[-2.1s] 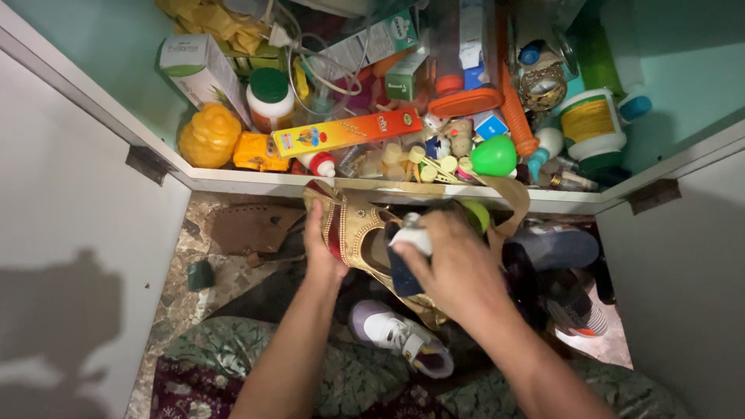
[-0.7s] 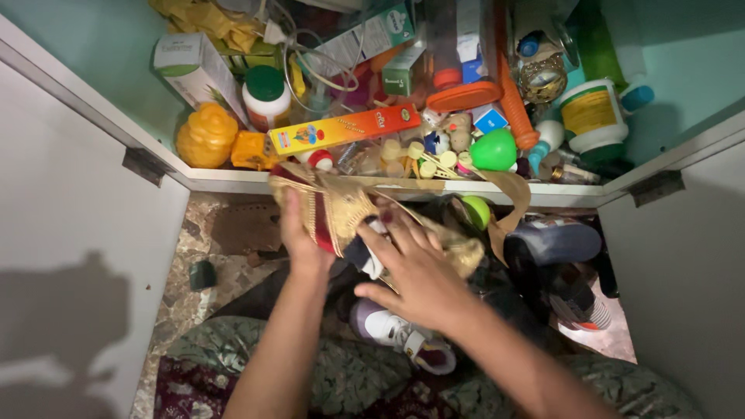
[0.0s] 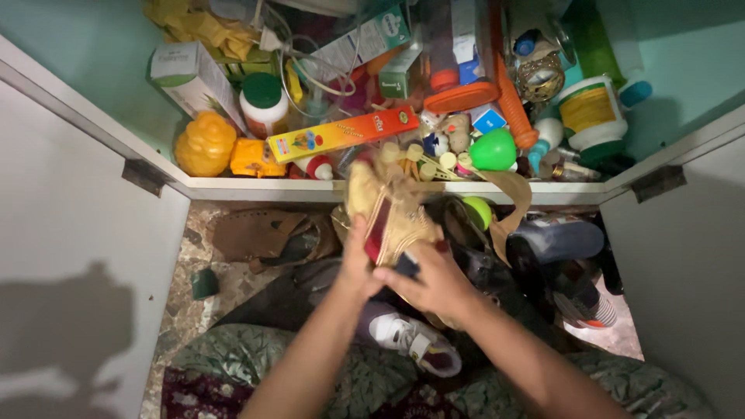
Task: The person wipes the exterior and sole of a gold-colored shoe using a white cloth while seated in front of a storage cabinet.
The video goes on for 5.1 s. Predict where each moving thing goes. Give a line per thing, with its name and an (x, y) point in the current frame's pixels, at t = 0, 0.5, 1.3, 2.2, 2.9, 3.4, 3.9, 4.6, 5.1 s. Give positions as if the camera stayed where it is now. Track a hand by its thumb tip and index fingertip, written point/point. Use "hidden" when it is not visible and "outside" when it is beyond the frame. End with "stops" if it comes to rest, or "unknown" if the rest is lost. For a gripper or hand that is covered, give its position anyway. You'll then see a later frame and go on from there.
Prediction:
gold shoe with maroon trim: (396, 233) (379, 229) (400, 231) (388, 235) (399, 251) (406, 259) (442, 265) (428, 239) (394, 224)
white and navy cloth: (407, 264) (402, 258) (399, 254) (386, 302) (421, 209) (464, 180) (502, 183) (482, 181) (423, 212)
left hand: (356, 211)/(394, 197) (345, 220)/(388, 204) (368, 214)/(408, 218) (340, 203)/(398, 198) (368, 213)/(405, 213) (381, 230)/(415, 219) (441, 256)/(435, 225) (410, 227)/(404, 209) (380, 214)/(371, 200)
right hand: (377, 281)/(383, 231) (377, 270)/(377, 246) (393, 258)/(390, 228) (397, 297)/(372, 276) (433, 240)/(430, 204) (457, 199)/(476, 165) (471, 191)/(495, 164) (470, 207)/(472, 169) (427, 228)/(422, 201)

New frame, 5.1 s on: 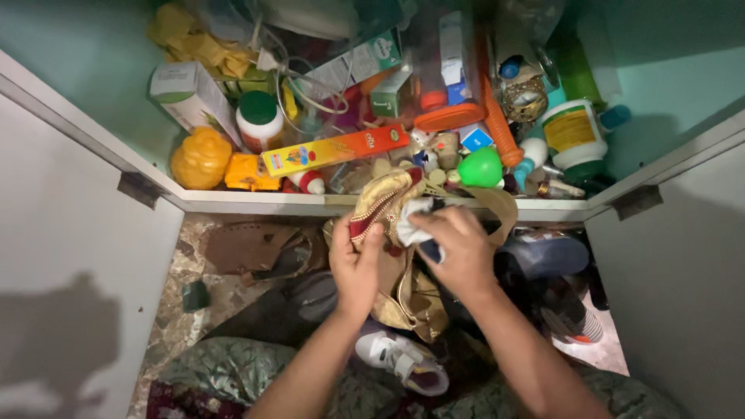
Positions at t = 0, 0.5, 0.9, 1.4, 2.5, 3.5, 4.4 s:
gold shoe with maroon trim: (390, 239) (447, 214) (444, 208) (436, 206) (435, 218) (433, 222) (439, 210)
white and navy cloth: (418, 227) (486, 190) (495, 206) (475, 189) (519, 186) (457, 213) (372, 229)
left hand: (376, 229)/(367, 215) (409, 254)/(415, 217) (400, 253)/(400, 211) (389, 251)/(392, 213) (387, 292)/(373, 221) (393, 269)/(379, 217) (390, 271)/(369, 223)
right hand: (422, 242)/(417, 216) (468, 229)/(471, 178) (502, 186)/(501, 173) (463, 211)/(462, 186) (516, 200)/(522, 175) (449, 223)/(457, 202) (384, 265)/(365, 247)

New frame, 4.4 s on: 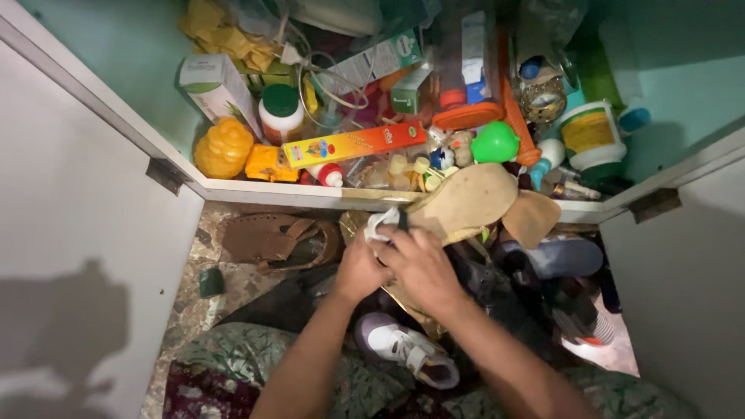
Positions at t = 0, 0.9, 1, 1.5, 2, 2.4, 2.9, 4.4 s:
gold shoe with maroon trim: (452, 209) (447, 212) (451, 212) (446, 212) (444, 211) (451, 210) (448, 212) (435, 217)
white and navy cloth: (385, 226) (434, 244) (424, 208) (422, 227) (433, 230) (401, 224) (443, 251) (470, 225)
left hand: (400, 269)/(382, 220) (410, 269)/(384, 218) (413, 271)/(384, 219) (409, 271)/(383, 219) (410, 270)/(382, 217) (408, 266)/(385, 216) (413, 269)/(384, 213) (448, 231)/(449, 242)
right hand: (396, 262)/(378, 244) (448, 255)/(433, 252) (441, 243)/(416, 218) (437, 253)/(416, 242) (451, 243)/(431, 229) (399, 262)/(389, 231) (447, 253)/(441, 241) (523, 197)/(532, 177)

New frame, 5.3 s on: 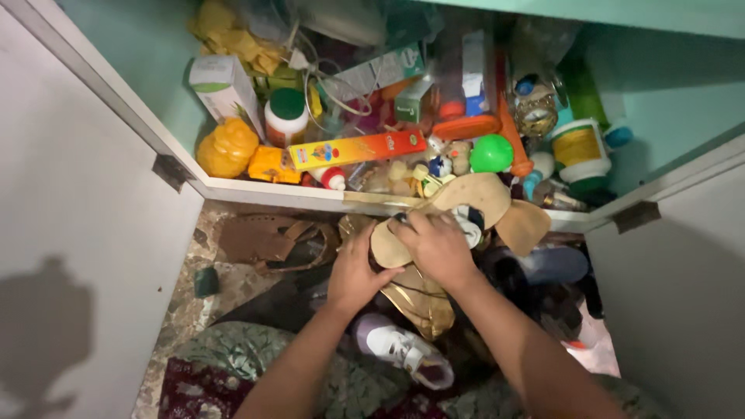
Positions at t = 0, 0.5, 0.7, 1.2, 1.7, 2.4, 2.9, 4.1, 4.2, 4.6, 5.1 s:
white and navy cloth: (462, 226) (458, 219) (480, 264) (472, 252) (470, 251) (478, 250) hidden (485, 226) (455, 231) (510, 218) (493, 258)
left hand: (404, 270)/(372, 220) (402, 269)/(376, 219) (400, 265)/(373, 216) (403, 273)/(376, 221) (401, 270)/(376, 217) (401, 269)/(371, 215) (378, 248)/(362, 220) (405, 268)/(370, 218) stops
right hand: (407, 239)/(393, 221) (405, 236)/(394, 219) (430, 283)/(423, 272) (426, 266)/(412, 248) (408, 246)/(396, 222) (417, 228)/(409, 214) (473, 259)/(465, 244) (481, 234)/(485, 224) (453, 251)/(449, 238) (507, 230)/(500, 216) (430, 264)/(419, 239)

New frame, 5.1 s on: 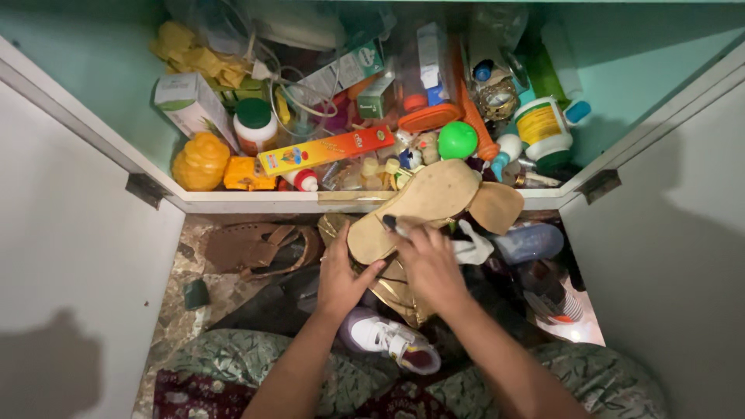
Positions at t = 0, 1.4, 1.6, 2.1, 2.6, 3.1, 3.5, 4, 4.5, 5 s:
white and navy cloth: (466, 244) hidden (452, 173) (476, 222) (456, 251) (497, 236) (430, 258) (447, 210) (461, 248) (435, 259)
left hand: (383, 263)/(345, 221) (384, 263)/(348, 222) (384, 264)/(349, 223) (383, 263)/(347, 221) (381, 262)/(347, 219) (384, 263)/(348, 220) (364, 258)/(347, 225) (383, 267)/(349, 221) stops
right hand: (407, 257)/(393, 234) (468, 187)/(465, 165) (460, 217)/(450, 185) (490, 226)/(487, 186) (395, 264)/(380, 243) (519, 213)/(517, 184) (376, 286)/(355, 265) (466, 231)/(448, 196) (401, 247)/(389, 228) (435, 254)/(429, 242)

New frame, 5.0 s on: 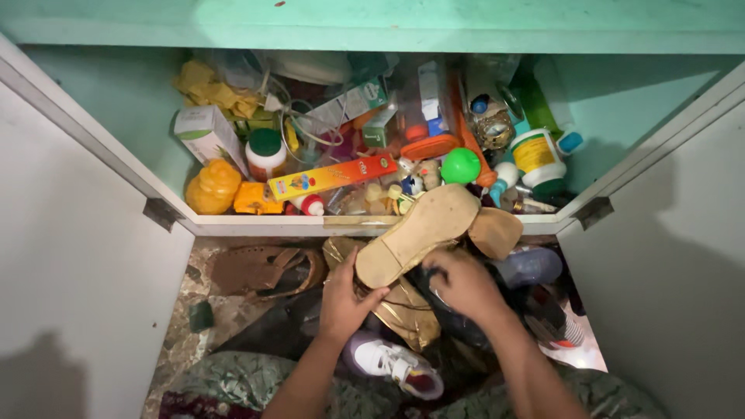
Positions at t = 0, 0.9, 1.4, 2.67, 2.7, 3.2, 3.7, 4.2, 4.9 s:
white and navy cloth: (435, 283) (460, 269) (459, 269) (425, 279) (428, 276) (452, 268) (433, 273) (454, 264) (450, 265)
right hand: (435, 278)/(429, 265) (403, 271)/(406, 252) (409, 271)/(408, 254) (419, 282)/(419, 271) (420, 281)/(421, 269) (384, 248)/(381, 237) (421, 283)/(420, 271) (390, 254)/(386, 245) (392, 258)/(381, 238)

